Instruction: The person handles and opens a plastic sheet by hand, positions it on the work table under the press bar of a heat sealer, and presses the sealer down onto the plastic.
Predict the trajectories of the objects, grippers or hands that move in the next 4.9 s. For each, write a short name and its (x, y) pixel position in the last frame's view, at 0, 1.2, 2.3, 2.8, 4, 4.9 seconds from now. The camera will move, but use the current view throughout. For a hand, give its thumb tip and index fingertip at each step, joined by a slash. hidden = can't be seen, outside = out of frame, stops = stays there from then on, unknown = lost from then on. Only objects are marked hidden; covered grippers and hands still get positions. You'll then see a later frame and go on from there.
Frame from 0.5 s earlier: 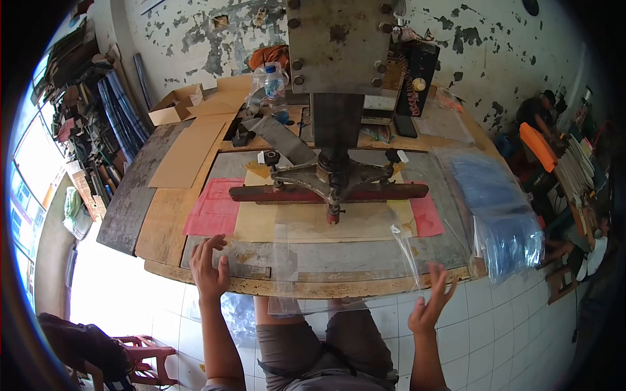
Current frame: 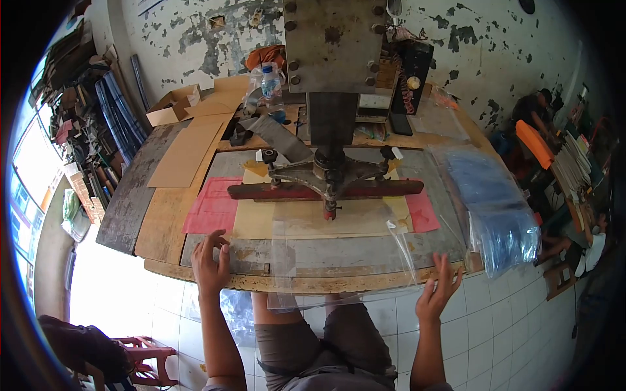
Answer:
right hand: (430, 276)/(446, 254) (429, 274)/(442, 253) (429, 275)/(429, 257) (428, 284)/(427, 265) (426, 289)/(427, 269) (426, 283)/(446, 264)

